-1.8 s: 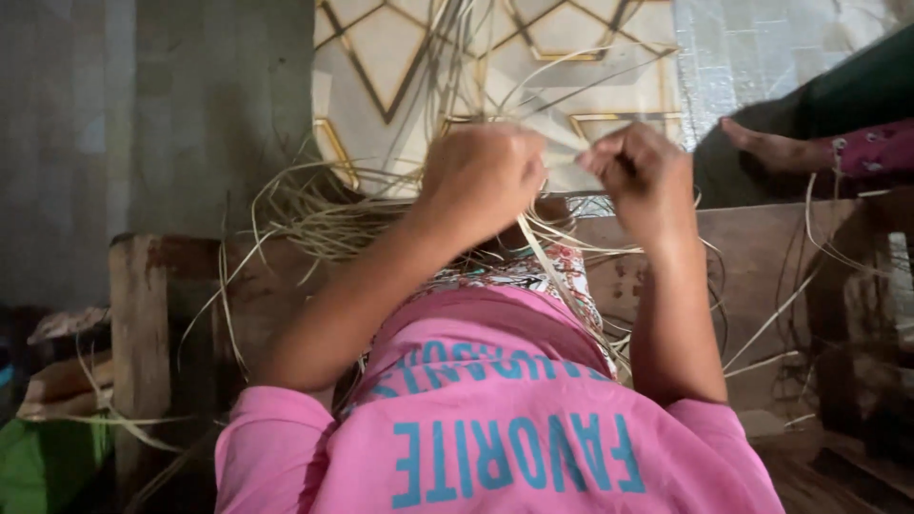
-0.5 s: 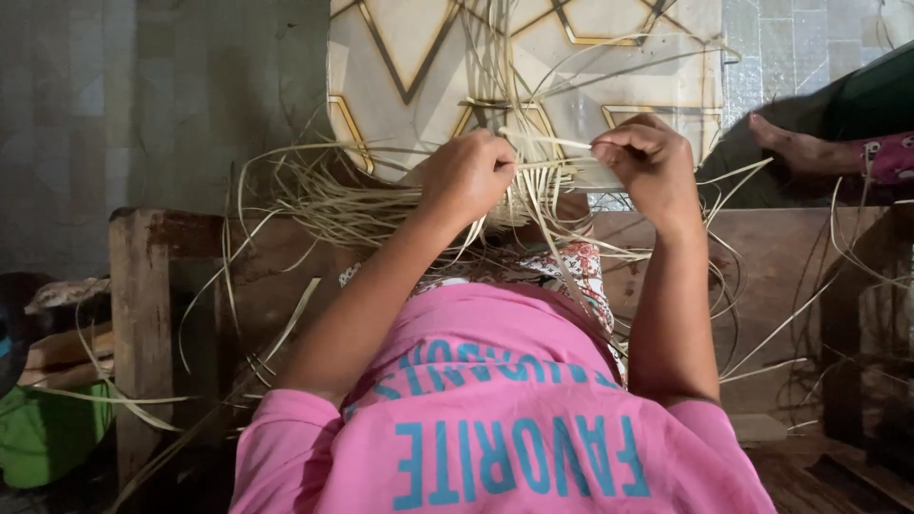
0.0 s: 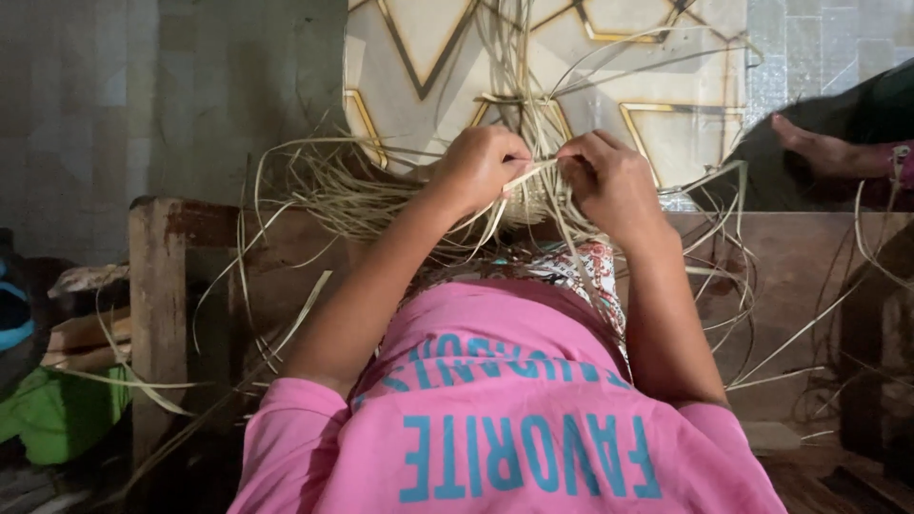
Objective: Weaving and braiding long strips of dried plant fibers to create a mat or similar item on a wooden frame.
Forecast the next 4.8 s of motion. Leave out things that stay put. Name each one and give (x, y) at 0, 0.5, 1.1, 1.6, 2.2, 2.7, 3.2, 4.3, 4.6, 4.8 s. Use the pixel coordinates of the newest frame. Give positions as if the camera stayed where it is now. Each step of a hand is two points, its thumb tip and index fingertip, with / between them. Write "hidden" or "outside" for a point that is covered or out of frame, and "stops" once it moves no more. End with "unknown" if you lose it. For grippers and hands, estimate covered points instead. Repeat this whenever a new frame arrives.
long dried fiber strip: (546, 163) (580, 163) (541, 176) (559, 180) (615, 187) (574, 195) (538, 215) (537, 228) (514, 225) (528, 221)
left hand: (526, 167)/(528, 164) (521, 167)/(524, 179) (521, 164)/(530, 169) (541, 191)/(545, 184) (533, 222)/(522, 230) (545, 221)/(539, 221) (528, 215)/(528, 214) (501, 245)/(500, 257) (457, 240)/(457, 247) (498, 225)/(499, 230)
right hand: (566, 166)/(560, 156) (596, 177)/(598, 173) (558, 175)/(544, 172) (570, 198)/(561, 190) (722, 154)/(700, 144) (576, 208)/(573, 214) (568, 218)/(552, 193) (700, 142)/(677, 144) (853, 154)/(841, 127) (662, 181)/(645, 170)

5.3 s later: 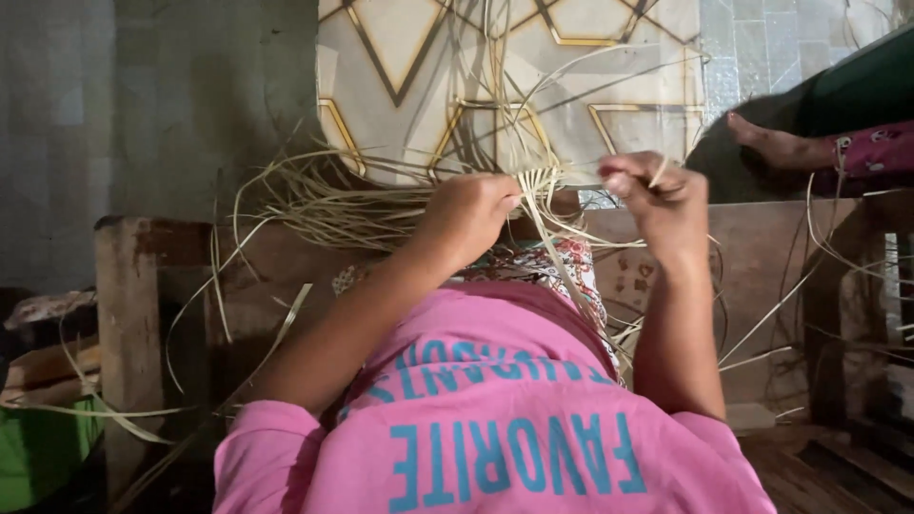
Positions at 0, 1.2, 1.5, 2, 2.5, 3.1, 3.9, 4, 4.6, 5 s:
woven fiber piece with loose strands: (526, 188) (530, 189) (532, 190) (523, 191) (514, 193) (508, 195) stops
long dried fiber strip: (593, 174) (589, 167) (610, 159) (599, 145) (543, 177) (521, 169) (517, 169) stops
left hand: (514, 200)/(518, 200) (518, 183)/(520, 187) (520, 190)/(523, 196) (505, 175)/(504, 174) (501, 170)/(502, 168) (503, 171)/(504, 165) (509, 171)/(510, 167) (510, 171)/(511, 167) (505, 169)/(507, 167) (512, 172)/(506, 169)
right hand: (593, 180)/(598, 164) (603, 170)/(598, 161) (590, 170)/(592, 166) (587, 159)/(589, 156) (558, 187)/(548, 174) (558, 188)/(530, 174) (518, 173)/(523, 163) stops

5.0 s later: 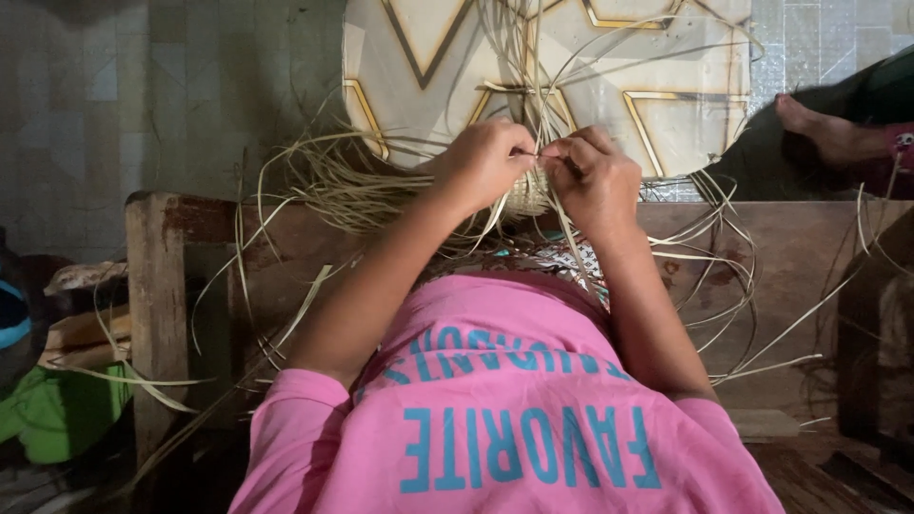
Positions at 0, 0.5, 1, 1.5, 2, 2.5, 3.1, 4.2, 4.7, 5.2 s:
long dried fiber strip: (538, 154) (536, 154) (568, 183) (613, 228) (620, 243) (616, 245) (616, 253) (612, 245) (616, 244) (649, 302)
left hand: (537, 160)/(531, 157) (532, 160)/(529, 153) (558, 199)/(554, 176) (610, 229)/(617, 223) (631, 260)/(621, 259) (623, 258)/(612, 259) (622, 264)/(609, 261) (607, 241)/(600, 266) (602, 244)/(604, 266) (630, 328)/(625, 320)
right hand: (550, 161)/(549, 154) (556, 164)/(551, 158) (590, 196)/(584, 181) (617, 237)/(624, 226) (616, 251)/(621, 250) (611, 255)/(615, 254) (611, 267)/(615, 264) (609, 249)/(608, 247) (640, 215)/(640, 227) (672, 278)/(678, 291)

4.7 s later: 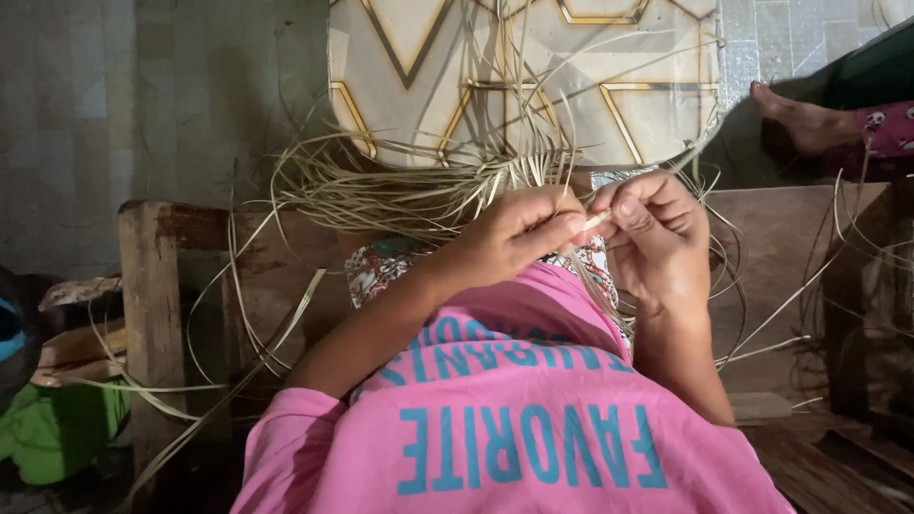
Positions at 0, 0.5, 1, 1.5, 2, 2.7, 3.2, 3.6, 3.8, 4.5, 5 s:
long dried fiber strip: (594, 221) (626, 272) (633, 324) (645, 414) (674, 414) (630, 306) (652, 350) (608, 339) (616, 316) (579, 177) (622, 198)
left hand: (580, 220)/(584, 241) (609, 296)/(604, 288) (574, 475)/(613, 478) (603, 466)/(639, 470) (630, 463)/(638, 437) (632, 346)/(638, 339) (648, 331)/(665, 331) (595, 313)/(612, 307) (601, 285)/(600, 264) (562, 218)/(587, 226) (605, 238)/(606, 228)
right hand: (616, 193)/(617, 205) (648, 249)/(655, 262) (751, 417)/(684, 434) (644, 385)/(608, 357) (694, 385)/(710, 407) (616, 201)/(628, 205) (592, 192)/(601, 201) (679, 190)/(682, 196) (761, 236)/(766, 226) (710, 206)/(707, 238) (603, 185)/(621, 183)

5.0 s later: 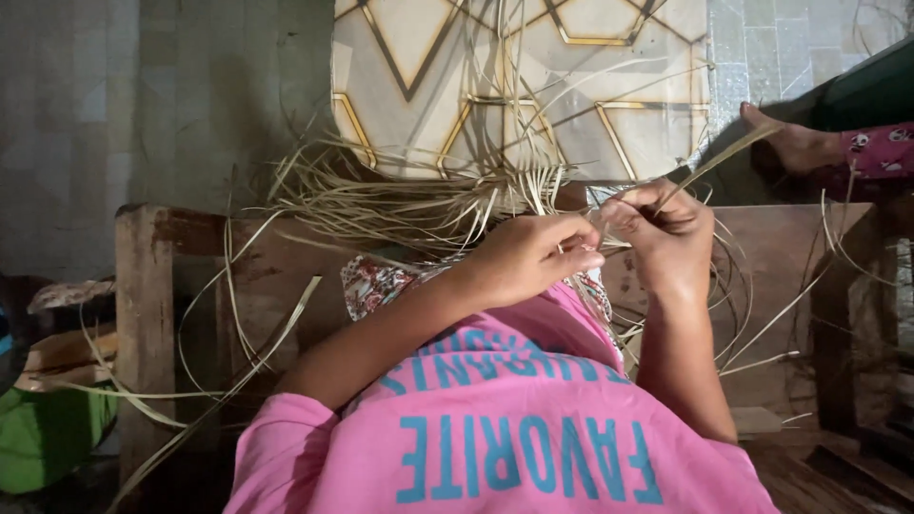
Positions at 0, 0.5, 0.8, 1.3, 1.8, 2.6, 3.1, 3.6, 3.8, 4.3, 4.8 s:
woven fiber piece with loose strands: (520, 191) (520, 191) (520, 191) (520, 191) (518, 189) (505, 153) (516, 149) stops
long dried fiber strip: (614, 217) (607, 221) (599, 213) (596, 167) (555, 238) (589, 185) (583, 174) (580, 185) (590, 185) (594, 209) (593, 222)
left hand: (597, 256)/(598, 246) (582, 236)/(587, 228) (585, 224)/(593, 222) (352, 123)/(371, 109) (514, 174)/(505, 159) (513, 121)/(495, 123) (570, 185)/(570, 184) (564, 196)/(570, 204) (574, 194)/(583, 195) (589, 206)/(586, 213) (588, 225)/(579, 225)
right hand: (596, 204)/(613, 202) (628, 202)/(637, 209) (594, 217)/(604, 222) (728, 196)/(735, 208) (575, 234)/(572, 232) (603, 175)/(607, 169) (602, 153)/(599, 154) (570, 198)/(576, 188) (583, 197)/(600, 174) (593, 207)/(594, 205) (586, 218)/(586, 217)

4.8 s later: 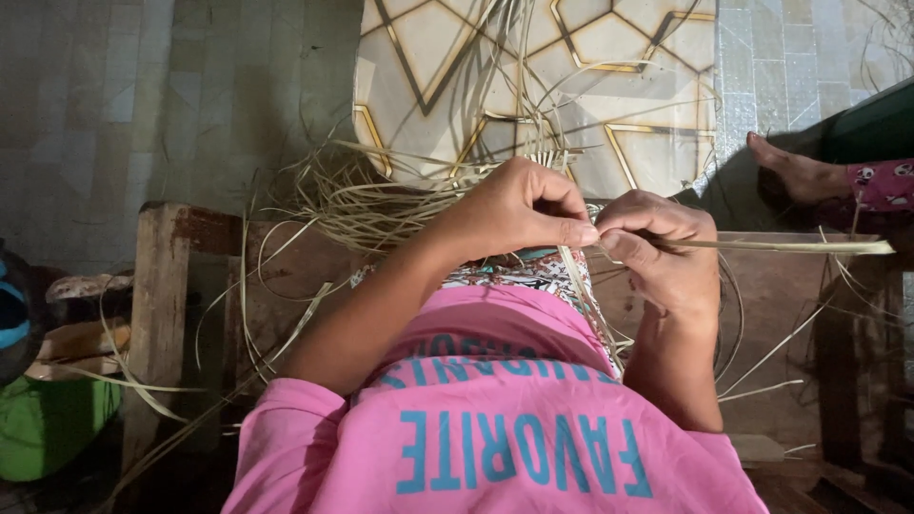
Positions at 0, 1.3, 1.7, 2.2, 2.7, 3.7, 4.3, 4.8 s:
long dried fiber strip: (600, 237) (597, 244) (589, 250) (597, 247) (597, 239) (599, 228) (581, 208) (553, 218)
left hand: (595, 239)/(586, 239) (593, 246)/(584, 246) (588, 245)/(577, 241) (598, 250)/(592, 235) (590, 235)/(579, 238) (568, 195)/(576, 209) (569, 166)/(583, 175) (530, 125)/(543, 132)
right hand: (593, 233)/(593, 232) (592, 236)/(590, 240) (590, 239)/(588, 241) (591, 243)/(595, 244) (587, 232)/(594, 239) (608, 220)/(611, 228) (589, 206)/(595, 216) (555, 229)/(562, 236)

